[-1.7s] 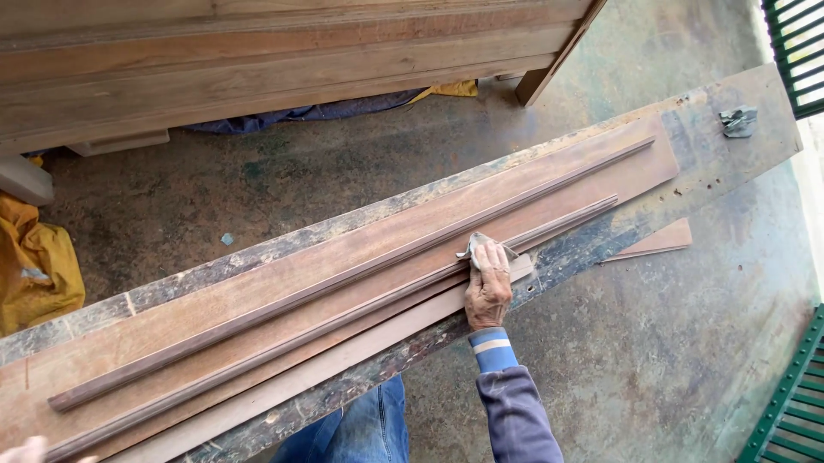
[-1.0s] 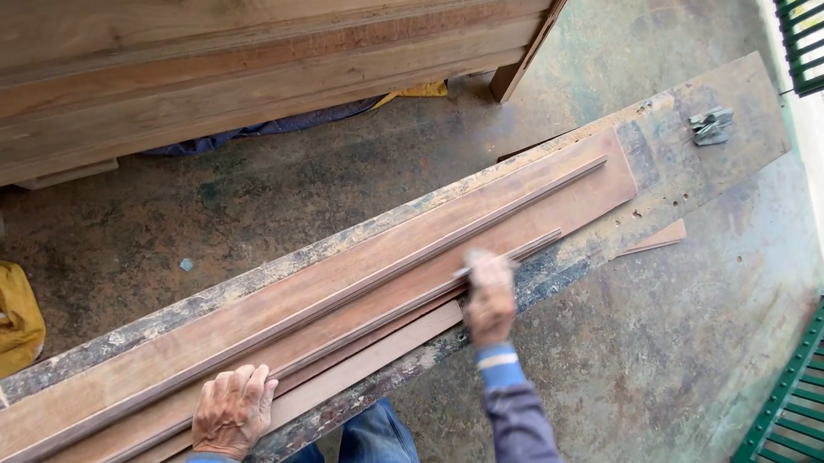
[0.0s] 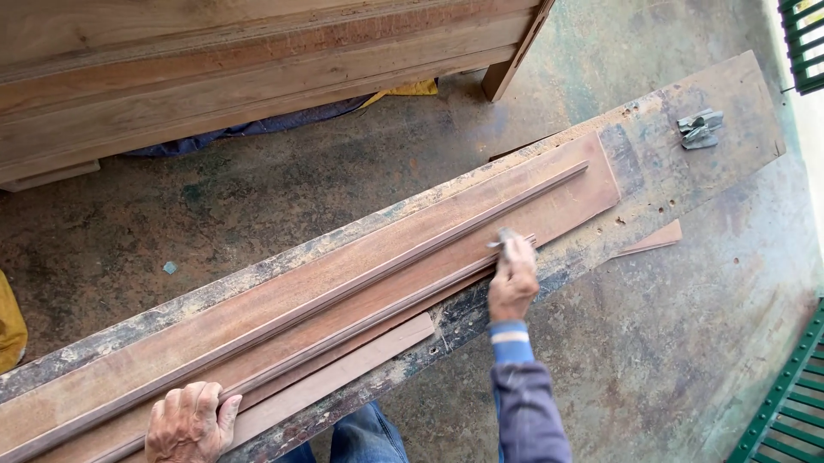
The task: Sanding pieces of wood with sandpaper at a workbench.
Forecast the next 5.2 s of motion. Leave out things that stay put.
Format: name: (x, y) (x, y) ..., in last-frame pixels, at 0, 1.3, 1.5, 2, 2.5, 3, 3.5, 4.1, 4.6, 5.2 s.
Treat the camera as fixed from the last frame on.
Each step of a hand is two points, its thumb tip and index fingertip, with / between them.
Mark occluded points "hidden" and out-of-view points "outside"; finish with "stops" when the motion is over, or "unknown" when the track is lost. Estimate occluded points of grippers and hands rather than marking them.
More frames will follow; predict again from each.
folded piece of grey sandpaper: (509, 244) (329, 348) (403, 308) (342, 345) (279, 368) (263, 379) (280, 374) (218, 404) (295, 368) (284, 373)
longer light wooden moulding strip: (238, 390) (197, 412) (195, 421) (174, 427) (171, 421) (174, 429) (162, 435) (150, 440) (136, 447) (142, 449)
left hand: (240, 398)/(217, 385) (241, 400)/(217, 392) (242, 400)/(217, 397) (250, 399)/(226, 393) (214, 414)/(187, 401) (143, 444)/(110, 448) (138, 446)/(107, 450) (144, 441)/(110, 448) (141, 444)/(106, 453) (142, 443)/(106, 460)
right hand: (498, 254)/(489, 240) (333, 363)/(316, 347) (407, 328)/(391, 308) (371, 358)/(325, 361) (304, 391)/(258, 391) (290, 399)/(240, 402) (296, 388)/(253, 392) (235, 417)/(187, 418) (313, 378)/(271, 383) (301, 398)/(258, 395)

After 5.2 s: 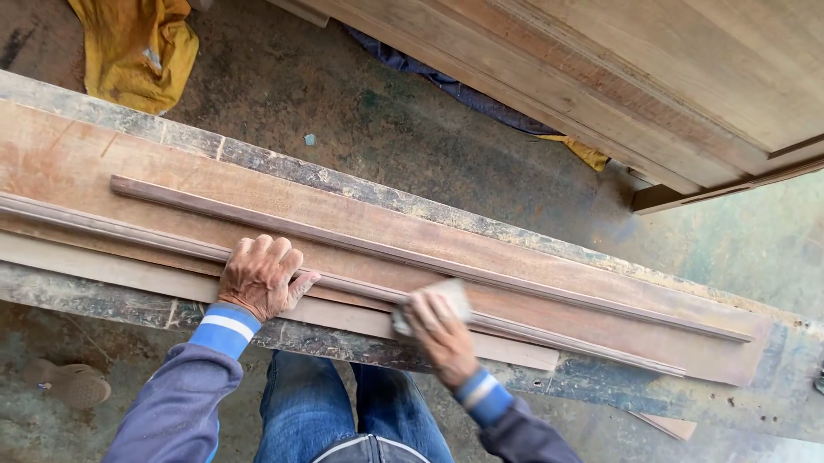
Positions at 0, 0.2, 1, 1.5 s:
folded piece of grey sandpaper: (431, 306) (469, 316) (356, 286) (250, 255)
longer light wooden moulding strip: (315, 279) (317, 278) (365, 296) (344, 280)
left hand: (319, 275)/(289, 266) (320, 275)/(290, 265) (197, 256)/(166, 226) (191, 248)/(165, 223)
right hand: (424, 334)/(407, 307) (466, 336)/(455, 316) (349, 305)/(333, 283) (250, 285)/(219, 246)

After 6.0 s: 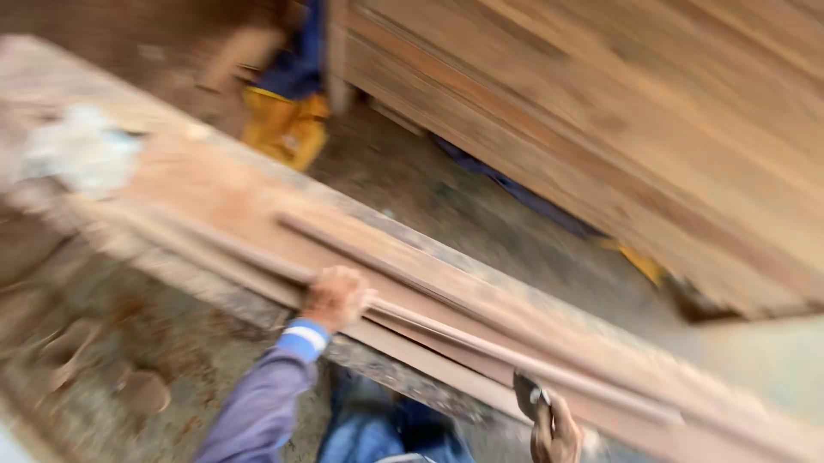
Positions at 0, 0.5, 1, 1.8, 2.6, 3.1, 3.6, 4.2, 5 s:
folded piece of grey sandpaper: (530, 394) (551, 376) (476, 345) (630, 416) (634, 417) (659, 422) (584, 399) (575, 395) (524, 367)
longer light wooden moulding strip: (399, 314) (353, 305) (376, 309) (380, 311) hidden hidden (388, 316) (373, 305) (371, 305)
left hand: (374, 295)/(362, 288) (377, 308)/(359, 300) (372, 319)/(372, 303) (359, 312)/(367, 294) unknown
right hand: (558, 430)/(559, 415) (539, 382)/(551, 369) (458, 352)/(471, 333) (619, 416)/(633, 410) (618, 416)/(624, 404) (641, 417)/(643, 403) (575, 410)/(578, 389) (552, 396)/(556, 379) (516, 382)/(525, 366)

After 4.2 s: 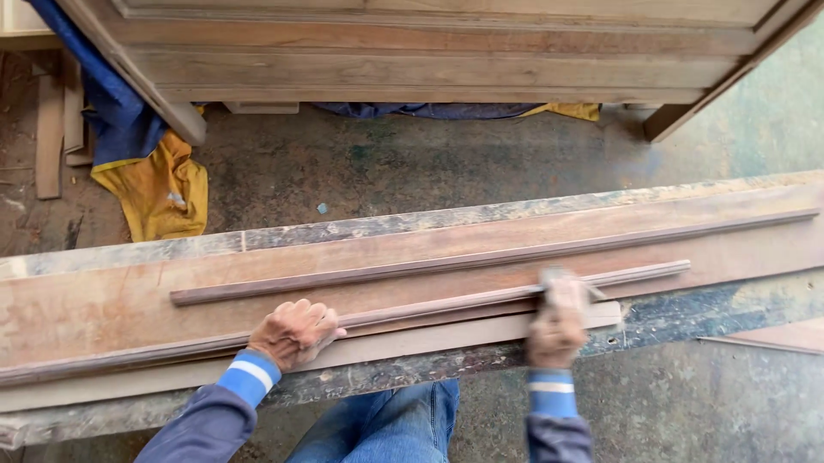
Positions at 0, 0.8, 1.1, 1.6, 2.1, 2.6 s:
folded piece of grey sandpaper: (561, 286) (504, 289) (631, 270) (679, 265) (684, 286) (713, 335)
longer light wooden moulding strip: (328, 325) (328, 326) (347, 321) (351, 321) (335, 322) (332, 330)
left hand: (341, 332)/(327, 320) (334, 334)/(329, 321) (326, 334)/(325, 319) (319, 335)/(316, 312) (346, 332)/(330, 314) (366, 290)/(357, 273)
right hand: (542, 299)/(537, 282) (504, 308)/(504, 288) (622, 280)/(612, 260) (661, 274)/(653, 256) (685, 301)/(681, 290) (720, 336)/(719, 334)

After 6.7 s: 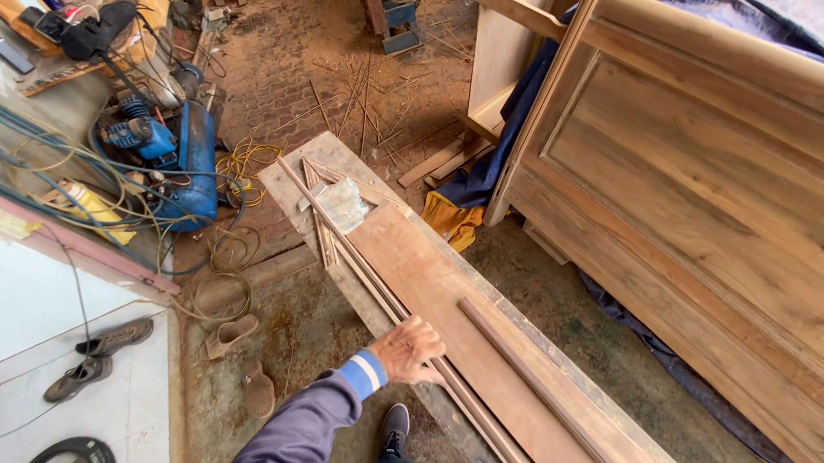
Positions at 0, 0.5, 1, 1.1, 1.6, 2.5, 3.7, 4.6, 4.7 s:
folded piece of grey sandpaper: hidden hidden hidden hidden (267, 93) (277, 112) outside outside outside
longer light wooden moulding strip: (402, 315) (325, 212) (308, 187) (308, 169) (252, 99) (260, 106) hidden hidden hidden
shorter dark wooden moulding strip: (579, 435) (579, 435) hidden hidden hidden hidden outside outside outside
left hand: (443, 385)/(422, 359) (325, 222)/(313, 209) (314, 188)/(307, 183) (309, 169)/(305, 162) (263, 105)/(265, 90) (266, 101)/(276, 97) (451, 360)/(475, 337) (519, 434)/(542, 428) (519, 433)/(543, 429)

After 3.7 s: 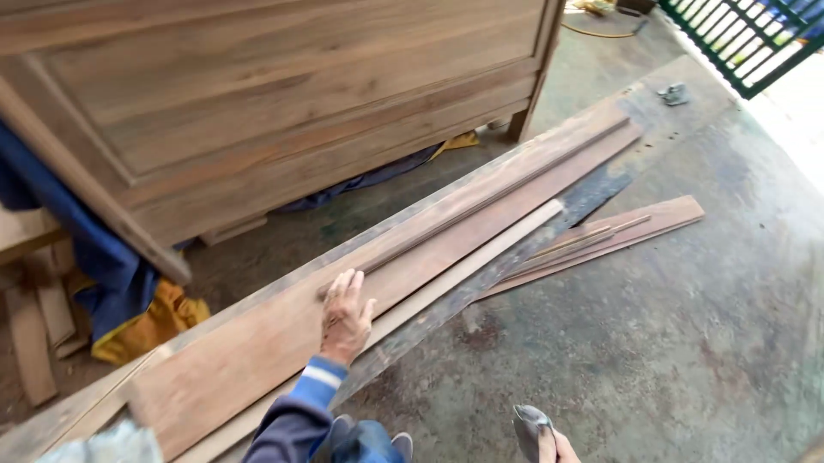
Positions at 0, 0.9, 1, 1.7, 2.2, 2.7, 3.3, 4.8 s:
folded piece of grey sandpaper: (532, 430) (579, 207) (568, 178) (541, 163) (543, 167) (584, 150) (521, 189) (480, 224)
shorter dark wooden moulding strip: (489, 199) (492, 218) (493, 218) (495, 238) (490, 244) (485, 247) (495, 233) (482, 226)
left hand: (368, 300)/(353, 269) (422, 265)/(419, 246) (421, 266)/(420, 247) (408, 295)/(405, 273) (404, 297)/(401, 277) (398, 306)/(394, 286) (421, 283)/(416, 261) (438, 261)/(432, 241)
right hand: (531, 414)/(529, 408) (586, 212)/(586, 209) (572, 186)/(573, 179) (536, 171)/(531, 168) (540, 174)/(534, 174) (586, 155)/(586, 150) (513, 197)/(508, 192) (491, 235)/(480, 225)

